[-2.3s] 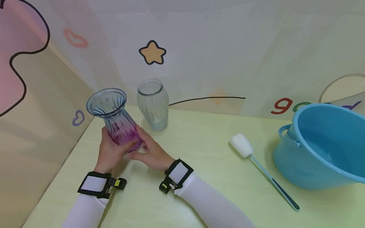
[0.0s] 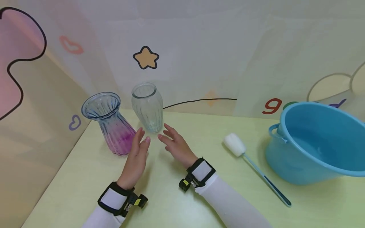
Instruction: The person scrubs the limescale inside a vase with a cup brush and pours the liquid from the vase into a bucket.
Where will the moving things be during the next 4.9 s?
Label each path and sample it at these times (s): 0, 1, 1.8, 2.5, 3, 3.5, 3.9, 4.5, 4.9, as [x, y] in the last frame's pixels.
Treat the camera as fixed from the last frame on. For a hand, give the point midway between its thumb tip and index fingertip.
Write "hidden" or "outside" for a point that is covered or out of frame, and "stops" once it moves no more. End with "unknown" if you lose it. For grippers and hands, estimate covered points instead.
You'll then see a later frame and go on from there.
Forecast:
clear ribbed glass vase: [148, 108] [148, 108] [148, 110] [148, 110] [149, 111] [153, 110] [162, 111] [177, 121] [187, 131]
left hand: [151, 131] [144, 114] [142, 110] [143, 111] [143, 110] [147, 109] [156, 110] [172, 121] [184, 127]
right hand: [165, 128] [172, 112] [168, 110] [167, 111] [166, 111] [163, 112] [170, 115] [183, 125] [192, 133]

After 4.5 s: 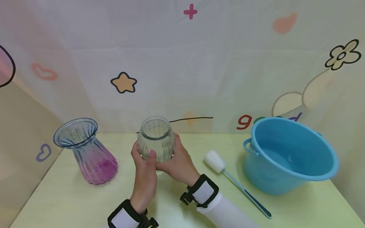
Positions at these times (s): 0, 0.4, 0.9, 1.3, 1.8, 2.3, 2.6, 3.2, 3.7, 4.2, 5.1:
clear ribbed glass vase: [156, 141] [166, 150] [177, 160] [188, 169] [193, 178] [196, 184] [197, 185] [197, 185] [197, 186] stops
left hand: [152, 140] [164, 145] [178, 155] [188, 165] [195, 173] [198, 179] [200, 181] [200, 182] [199, 182] [198, 174] [207, 169]
right hand: [163, 144] [172, 151] [181, 161] [190, 169] [196, 176] [198, 182] [200, 183] [201, 184] [202, 183] [226, 181] [237, 183]

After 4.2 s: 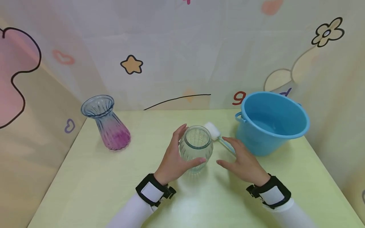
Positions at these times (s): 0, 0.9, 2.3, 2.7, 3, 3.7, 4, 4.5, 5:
clear ribbed glass vase: [196, 148] [198, 148] [197, 148] [197, 148] [197, 148] [197, 149] [198, 149] [198, 150] [199, 156]
sponge cup brush with blue handle: [226, 145] [226, 145] [228, 138] [226, 142] [235, 141] [239, 136] [241, 132] [251, 117] [239, 116]
left hand: [197, 139] [203, 136] [203, 138] [203, 138] [203, 139] [203, 138] [203, 139] [205, 141] [205, 145]
right hand: [220, 147] [230, 150] [236, 142] [237, 143] [240, 134] [241, 117] [250, 107] [290, 90] [285, 86]

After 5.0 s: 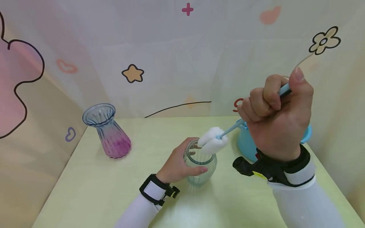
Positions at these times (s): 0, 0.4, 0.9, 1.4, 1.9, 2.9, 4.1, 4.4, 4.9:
clear ribbed glass vase: [200, 163] [202, 168] [202, 173] stops
sponge cup brush with blue handle: [240, 124] [232, 131] [215, 148] [210, 157] [207, 162] [200, 171] stops
left hand: [206, 152] [208, 156] [209, 164] [208, 164] [208, 164] [207, 165] [204, 170] [204, 172] [206, 167]
right hand: [284, 94] [270, 100] [233, 119] [225, 132] [225, 137] [204, 151] [189, 154] [192, 155] [199, 153]

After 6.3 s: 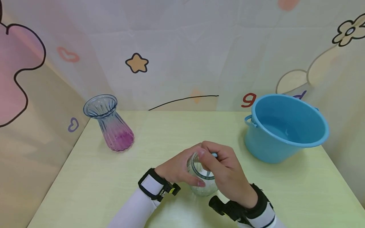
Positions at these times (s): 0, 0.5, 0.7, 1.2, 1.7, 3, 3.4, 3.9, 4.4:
sponge cup brush with blue handle: [209, 169] [204, 170] [202, 163] [204, 169] [207, 167] [204, 170] [203, 163] [206, 162] [211, 167]
right hand: [205, 156] [197, 158] [194, 160] [197, 155] [207, 151] [198, 155] [192, 160] [194, 157] [210, 154]

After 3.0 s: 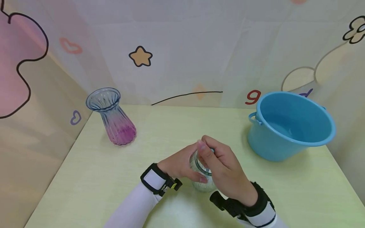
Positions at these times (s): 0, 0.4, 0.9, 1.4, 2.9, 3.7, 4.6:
sponge cup brush with blue handle: [208, 167] [207, 160] [210, 159] [216, 164] [208, 159] [216, 165] [209, 157]
right hand: [202, 151] [196, 156] [198, 154] [214, 151] [196, 157] [220, 150] [197, 156]

